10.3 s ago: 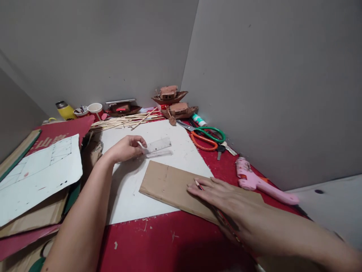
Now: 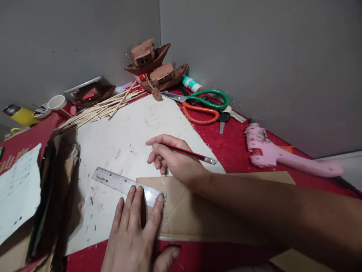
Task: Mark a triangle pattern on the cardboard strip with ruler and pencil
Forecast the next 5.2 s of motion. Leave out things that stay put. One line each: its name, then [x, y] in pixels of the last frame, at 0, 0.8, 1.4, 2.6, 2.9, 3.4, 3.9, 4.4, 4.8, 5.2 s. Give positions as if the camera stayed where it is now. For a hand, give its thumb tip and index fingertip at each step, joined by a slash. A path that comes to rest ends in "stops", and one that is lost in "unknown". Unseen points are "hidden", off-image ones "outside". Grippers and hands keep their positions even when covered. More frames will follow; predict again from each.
red and black pencil: [186, 152] [182, 154] [180, 156] [179, 159] [180, 159] [181, 159] [181, 155] [182, 154] [182, 155] [187, 149]
left hand: [171, 242]/[161, 197] [165, 243]/[161, 197] [167, 238]/[159, 195] [168, 239]/[164, 196] [166, 239]/[164, 197] [170, 244]/[163, 197] [166, 238]/[163, 196] stops

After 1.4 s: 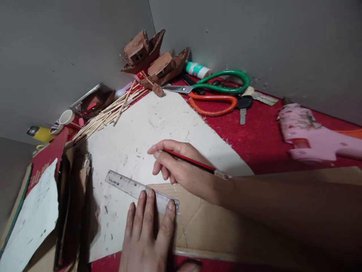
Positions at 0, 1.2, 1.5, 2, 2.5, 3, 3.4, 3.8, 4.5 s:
red and black pencil: [190, 160] [189, 164] [190, 163] [192, 163] [192, 159] [192, 158] [192, 159] [197, 152] [188, 160]
left hand: [187, 251]/[171, 204] [188, 252]/[176, 207] [186, 252]/[177, 207] [191, 258]/[176, 207] [185, 251]/[176, 206] [184, 250]/[176, 206] [184, 250]/[176, 206] [183, 250]/[176, 206] [189, 259]/[177, 208]
right hand: [155, 154]/[148, 155] [155, 156]/[148, 156] [156, 156]/[148, 156] [155, 156]/[147, 156] [159, 155]/[149, 154] [159, 154]/[148, 153] [159, 154]/[149, 153] [154, 149]/[146, 154] [156, 181]/[153, 179]

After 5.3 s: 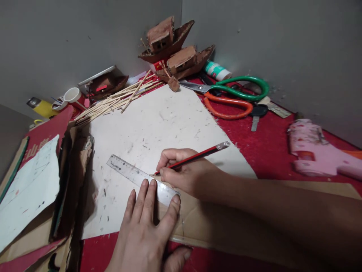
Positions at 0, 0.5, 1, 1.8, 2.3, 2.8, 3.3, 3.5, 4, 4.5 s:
clear plastic ruler: [143, 179] [143, 179] [143, 179] [142, 180] [142, 180] [141, 180] [141, 180] [139, 186] [138, 196] [136, 195]
red and black pencil: [191, 159] [183, 164] [182, 163] [185, 160] [187, 161] [188, 166] [195, 155] [206, 144] [192, 173] [199, 164]
left hand: [175, 242]/[178, 199] [177, 242]/[177, 198] [176, 241]/[178, 198] [178, 244]/[178, 199] [178, 241]/[178, 198] [177, 243]/[177, 199] [175, 242]/[176, 200] [172, 246]/[177, 205] [176, 249]/[170, 208] [183, 255]/[171, 208]
right hand: [162, 173]/[160, 174] [157, 174]/[157, 177] [157, 175]/[156, 178] [163, 178]/[162, 181] [174, 185]/[178, 188] [183, 192]/[186, 193] [179, 181]/[183, 185] [168, 152]/[168, 161] [162, 158]/[158, 159] [155, 163]/[149, 170]

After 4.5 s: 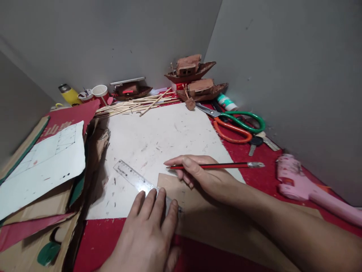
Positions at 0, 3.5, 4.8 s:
clear plastic ruler: [145, 187] [257, 180] [252, 159]
red and black pencil: [214, 165] [279, 239] [262, 220]
right hand: [178, 158]/[165, 165] [245, 206]/[229, 201] [235, 196]/[228, 193]

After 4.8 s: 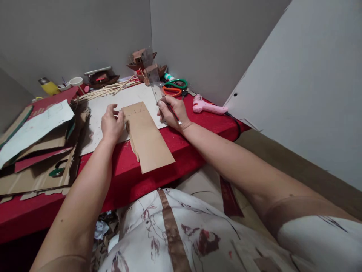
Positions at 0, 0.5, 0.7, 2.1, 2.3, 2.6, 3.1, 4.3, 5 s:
clear plastic ruler: [154, 79] [154, 78] [154, 78] [149, 95] [148, 92] [151, 90] [138, 126] [162, 108] [150, 118]
red and black pencil: [173, 113] [173, 112] [173, 112] [173, 118] [176, 114] [180, 109] [174, 131] [191, 121] [183, 123]
brown cardboard strip: [147, 135] [147, 135] [147, 135] hidden [149, 144] [151, 146] hidden [155, 147] [157, 152]
right hand: [156, 101]/[159, 108] [155, 101]/[159, 109] [156, 101]/[159, 109] [155, 108]/[153, 115] [155, 105]/[153, 110] [160, 102]/[157, 105] [150, 126]/[141, 125] [174, 114]/[175, 124] [165, 120]/[168, 131]

